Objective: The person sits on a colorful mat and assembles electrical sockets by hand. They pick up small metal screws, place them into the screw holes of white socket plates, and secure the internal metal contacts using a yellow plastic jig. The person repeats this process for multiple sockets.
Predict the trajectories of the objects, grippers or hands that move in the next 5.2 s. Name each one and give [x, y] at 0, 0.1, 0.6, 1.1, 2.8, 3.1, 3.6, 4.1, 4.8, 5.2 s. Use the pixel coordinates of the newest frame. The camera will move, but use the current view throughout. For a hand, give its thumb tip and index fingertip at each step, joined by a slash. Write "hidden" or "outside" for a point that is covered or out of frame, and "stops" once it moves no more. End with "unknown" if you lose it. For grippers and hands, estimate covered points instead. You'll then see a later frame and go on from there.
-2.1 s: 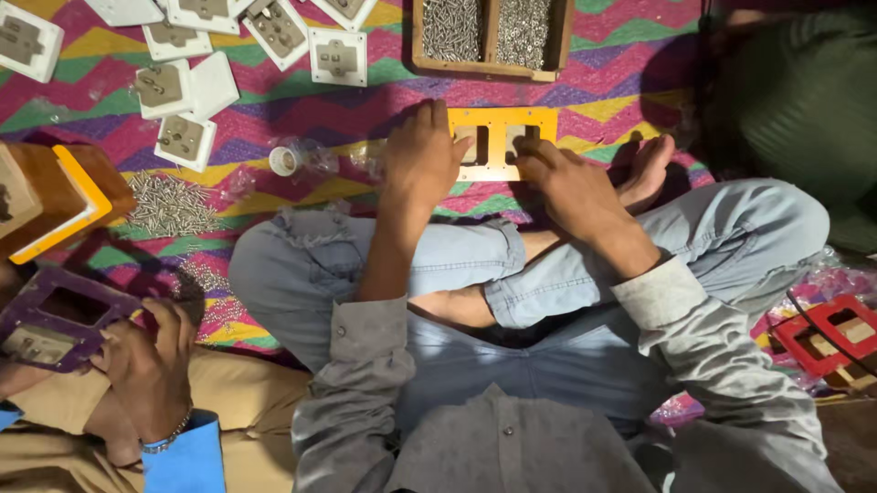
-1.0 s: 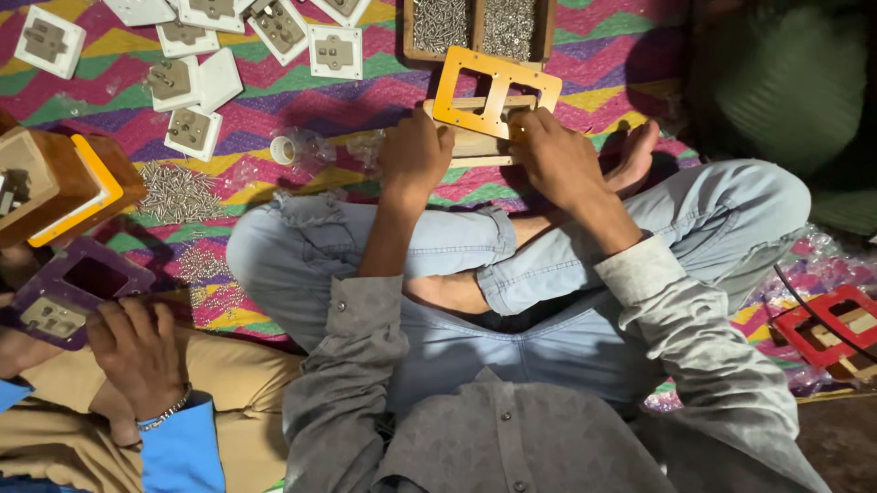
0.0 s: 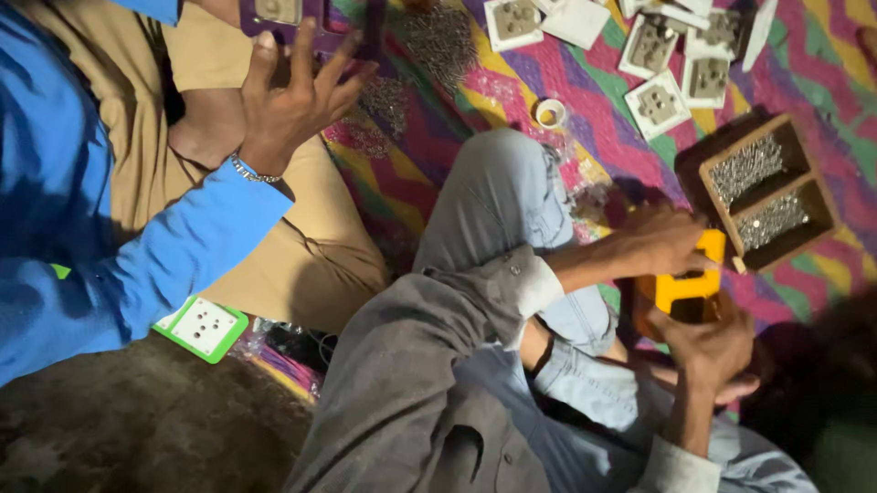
yellow plastic plate with two cutouts: [689, 281] [725, 285] [692, 326] [686, 304] [678, 287] [673, 276] [668, 271] [685, 283] [672, 333] [682, 330]
shallow wooden box: [650, 290] [671, 314] [707, 308] [649, 257] stops
white switch module: [656, 105] [656, 105] [656, 105] [656, 105] [741, 210] [760, 301] [738, 312] [715, 312] [669, 207] [636, 125]
left hand: [326, 45]/[379, 24] [305, 62]/[367, 50] [322, 58]/[371, 45] [688, 238]/[687, 198] [673, 236]/[668, 237] [670, 217]/[686, 257] [658, 216]/[652, 244] [687, 231]/[666, 259] [452, 150]/[478, 138] [269, 77]/[296, 86]
right hand: [655, 309]/[695, 299] [686, 303]/[718, 307] [700, 342]/[788, 323] [697, 311]/[710, 310] [778, 224]/[766, 173] [773, 323]/[790, 281] [744, 339]/[772, 303] [732, 336]/[759, 311] [688, 217]/[705, 194] [627, 81]/[675, 55]

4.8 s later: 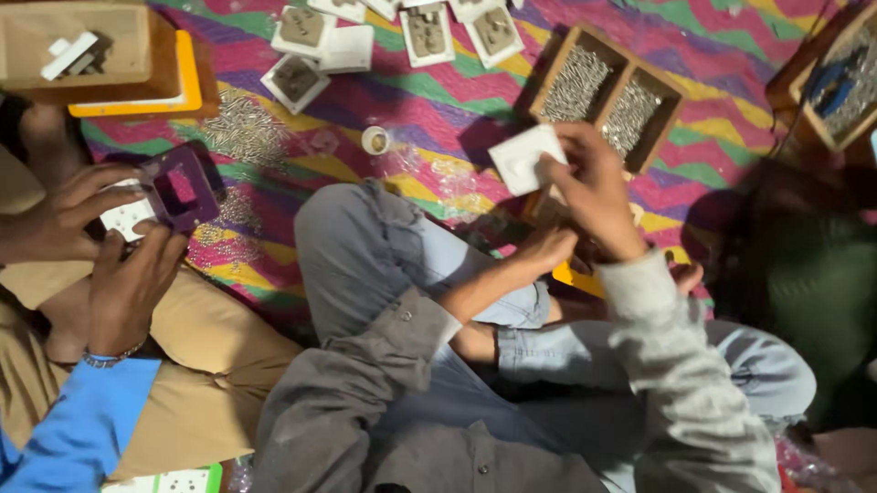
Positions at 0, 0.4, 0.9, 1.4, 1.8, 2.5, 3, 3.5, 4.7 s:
yellow plastic plate with two cutouts: [586, 274] [593, 266] [601, 257] [609, 247] [588, 243] [605, 244] [609, 240] [619, 227] [627, 233]
white switch module: [528, 159] [464, 97] [456, 110] stops
white five-hole socket module: [428, 33] [428, 33] [436, 48] [618, 189] [623, 242] [614, 242] [585, 240] [595, 231] [601, 229]
left hand: [300, 222]/[318, 198] [115, 243]/[145, 236] [121, 243]/[117, 231] [544, 207]/[541, 193] [566, 189]/[553, 178] [556, 193]/[557, 195] [565, 190]/[577, 202] [572, 185]/[589, 204] [605, 224]/[611, 213]
right hand: [545, 162]/[548, 133] [433, 66]/[459, 21] [467, 31]/[456, 32] [656, 181]/[632, 176] [650, 236]/[635, 227] [616, 230]/[635, 216] [610, 228]/[628, 221] [586, 264]/[617, 214] [583, 272]/[631, 194]

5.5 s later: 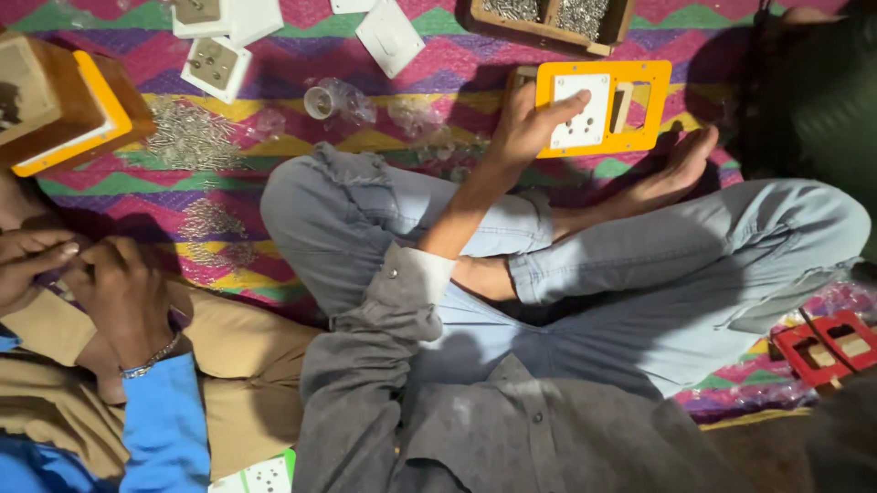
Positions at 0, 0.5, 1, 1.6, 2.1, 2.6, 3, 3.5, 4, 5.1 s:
yellow plastic plate with two cutouts: [604, 108] [594, 102] [596, 105] [600, 102] [613, 109] [615, 120] [625, 112] [589, 122] [588, 110] [602, 103]
white five-hole socket module: [578, 111] [572, 104] [572, 108] [572, 108] [583, 117] [587, 124] [594, 126] [580, 137] [569, 116] [572, 96]
left hand: [582, 100]/[586, 102] [577, 93]/[582, 83] [575, 97]/[581, 92] [573, 94]/[567, 82] [583, 109]/[580, 91] [583, 115]/[583, 82] [591, 115]/[600, 77] [583, 129]/[583, 95] [570, 113]/[573, 74] [564, 138]/[566, 46]

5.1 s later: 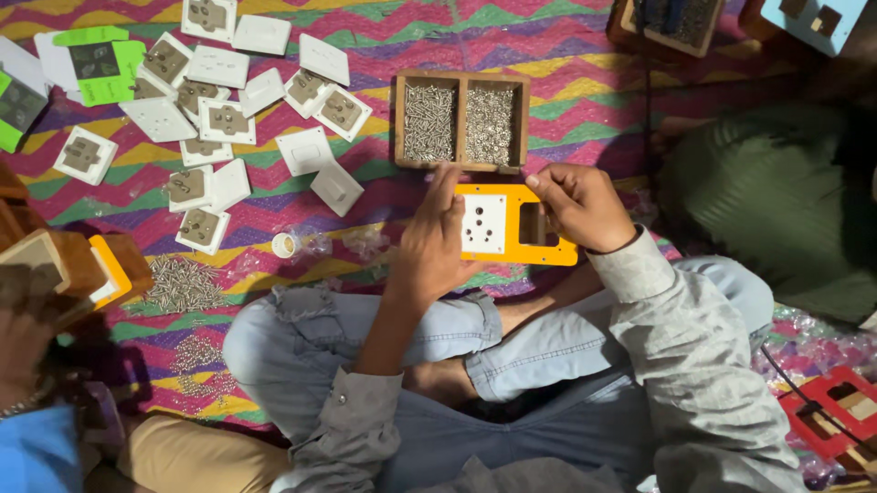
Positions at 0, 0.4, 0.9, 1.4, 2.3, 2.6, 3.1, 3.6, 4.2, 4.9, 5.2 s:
yellow plastic plate with two cutouts: [513, 225] [490, 195] [406, 157] [396, 160] [389, 163] [401, 162] [403, 169] [398, 172] [402, 173] stops
white five-hole socket module: [482, 225] [459, 208] [424, 201] [420, 202] [425, 192] [438, 199] [440, 204] [435, 206] [440, 210] stops
left hand: [490, 255]/[462, 192] [481, 239]/[436, 189] [395, 235]/[428, 182] [364, 215]/[438, 182] [421, 207]/[447, 180] [432, 220]/[447, 184] [424, 227]/[452, 186] [441, 236]/[449, 188] [458, 245]/[455, 197] [463, 253]/[462, 217] [467, 255]/[465, 216]
right hand: [533, 178]/[541, 204] [588, 133]/[551, 138] [508, 142]/[502, 125] [503, 142]/[499, 134] [476, 219]/[477, 206] [476, 212]/[478, 194] [472, 213]/[474, 194] [472, 214]/[477, 195] stops

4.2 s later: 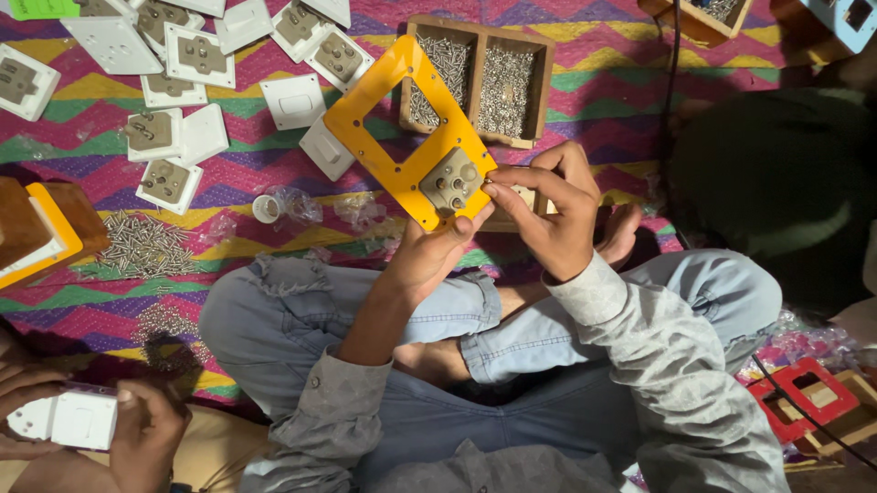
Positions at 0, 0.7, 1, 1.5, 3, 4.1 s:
left hand: [469, 221]/[466, 167] [470, 230]/[470, 190] [474, 232]/[473, 189] [466, 233]/[470, 176] [443, 231]/[475, 163] [458, 239]/[479, 164]
right hand: [489, 191]/[502, 170] [493, 192]/[498, 174] [489, 190]/[502, 173] [491, 193]/[496, 173] [480, 206]/[489, 179] [477, 208]/[494, 180]

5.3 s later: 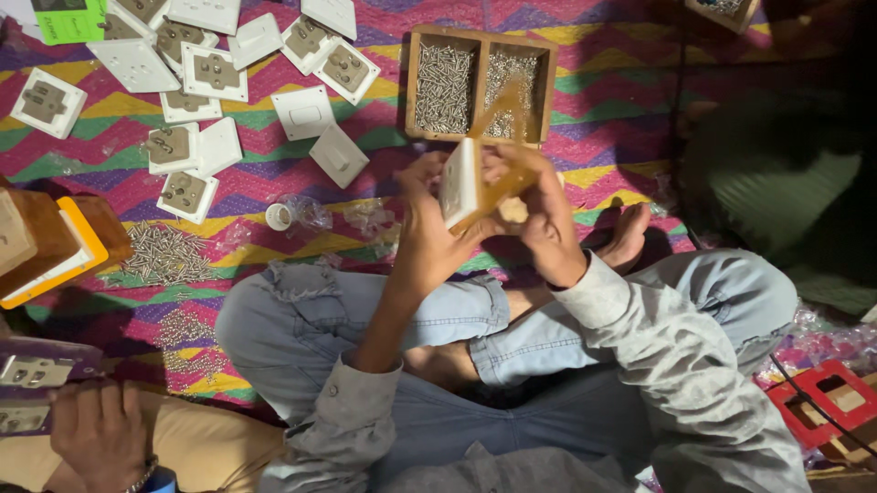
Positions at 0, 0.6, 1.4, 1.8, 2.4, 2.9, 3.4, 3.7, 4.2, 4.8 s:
yellow plastic plate with two cutouts: [491, 157] [495, 171] [339, 128] [383, 128] [430, 141] [436, 144] [439, 141] [445, 143] [444, 137] [465, 121]
white five-hole socket module: [462, 183] [490, 215] [367, 157] [408, 165] [446, 184] [449, 193] [451, 185] [455, 184] [455, 169] [486, 149]
two-compartment wooden screw tray: [481, 88] [481, 88] [482, 119] [488, 131] [492, 126] stops
left hand: [503, 222]/[448, 163] [492, 206]/[490, 182] [357, 146]/[354, 134] [400, 154]/[398, 140] [444, 176]/[444, 168] [450, 184]/[446, 169] [452, 176]/[446, 160] [457, 179]/[451, 164] [455, 163]/[449, 149] [483, 166]/[453, 122]
right hand: [514, 217]/[505, 159] [544, 152]/[512, 155] [513, 184]/[507, 160] [509, 183]/[504, 170] [472, 185]/[468, 167] [484, 153]/[481, 135] [508, 205]/[506, 198] [503, 206]/[499, 198] [489, 187]/[489, 174] [518, 152]/[514, 129]

